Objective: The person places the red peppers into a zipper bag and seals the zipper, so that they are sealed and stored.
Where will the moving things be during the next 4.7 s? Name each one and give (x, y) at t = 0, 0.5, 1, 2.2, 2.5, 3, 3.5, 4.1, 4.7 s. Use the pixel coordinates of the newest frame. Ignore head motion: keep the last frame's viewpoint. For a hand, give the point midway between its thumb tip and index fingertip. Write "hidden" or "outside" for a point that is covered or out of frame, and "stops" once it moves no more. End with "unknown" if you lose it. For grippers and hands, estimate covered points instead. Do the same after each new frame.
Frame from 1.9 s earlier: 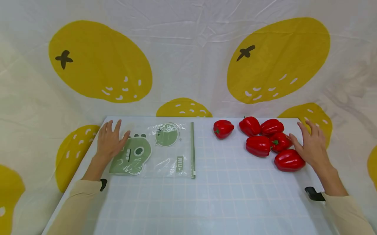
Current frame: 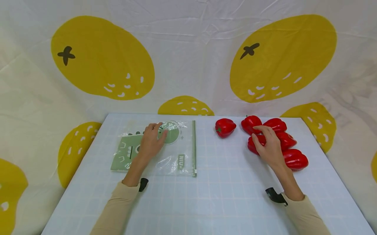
left hand: (163, 127) (173, 129) (183, 132) (193, 144) (192, 146) (194, 148) (193, 150) (192, 152) (189, 150)
right hand: (254, 133) (240, 134) (227, 138) (209, 146) (206, 147) (203, 148) (201, 150) (198, 154) (199, 155)

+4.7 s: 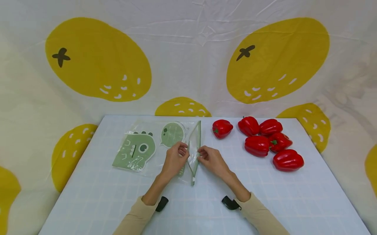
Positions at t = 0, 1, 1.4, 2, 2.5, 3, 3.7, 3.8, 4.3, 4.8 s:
right hand: (197, 157) (198, 156) (198, 156) (198, 155) (203, 147) (210, 137) (216, 131) (217, 131) (219, 131) (220, 131)

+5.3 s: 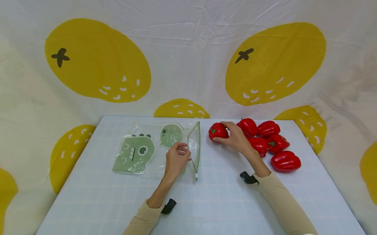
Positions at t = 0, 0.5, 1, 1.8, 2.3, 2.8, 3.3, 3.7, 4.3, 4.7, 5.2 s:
red bell pepper: (219, 133) (211, 137) (204, 140) (198, 141) (197, 142) (196, 142) (193, 141) (188, 140) (184, 139) (179, 137) (176, 137)
right hand: (218, 132) (212, 134) (206, 136) (200, 137) (199, 139) (200, 138) (199, 138) (195, 139) (190, 139) (188, 138) (186, 137)

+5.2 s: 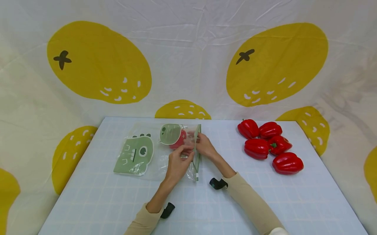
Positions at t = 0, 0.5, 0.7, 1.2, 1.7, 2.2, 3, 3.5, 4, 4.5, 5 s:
red bell pepper: (257, 148) (257, 148) (257, 148) (257, 148) (257, 148) (257, 148) (256, 148) (256, 148) (253, 146) (246, 141) (235, 137)
right hand: (187, 138) (196, 139) (200, 138) (211, 137) (223, 137) (236, 138) (253, 147) (255, 151) (253, 147) (247, 141) (238, 136)

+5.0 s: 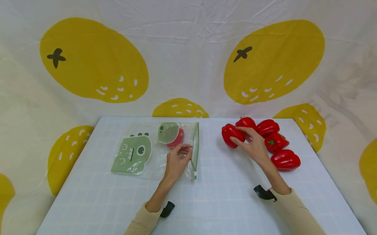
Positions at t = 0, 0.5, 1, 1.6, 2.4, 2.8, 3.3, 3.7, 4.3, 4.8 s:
red bell pepper: (175, 136) (175, 136) (175, 136) (175, 136) (175, 136) (175, 136) (168, 135) (164, 135) stops
red bell pepper: (233, 136) (222, 135) (212, 136) (202, 139) (191, 138) (188, 138) (183, 137) (178, 135) stops
right hand: (236, 134) (224, 133) (214, 133) (203, 136) (198, 136) (195, 137) (191, 137) (190, 137) (188, 138) (195, 137)

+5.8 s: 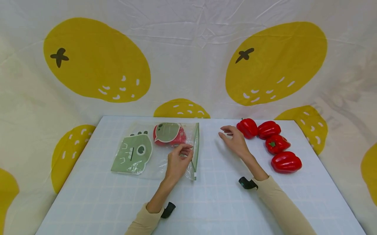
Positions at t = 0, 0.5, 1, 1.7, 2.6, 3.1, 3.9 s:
red bell pepper: (247, 128) (247, 128) (247, 127) (246, 127) (243, 131) (235, 132) (215, 137)
right hand: (220, 132) (233, 128) (242, 125) (246, 123) (245, 126) (239, 128) (218, 132)

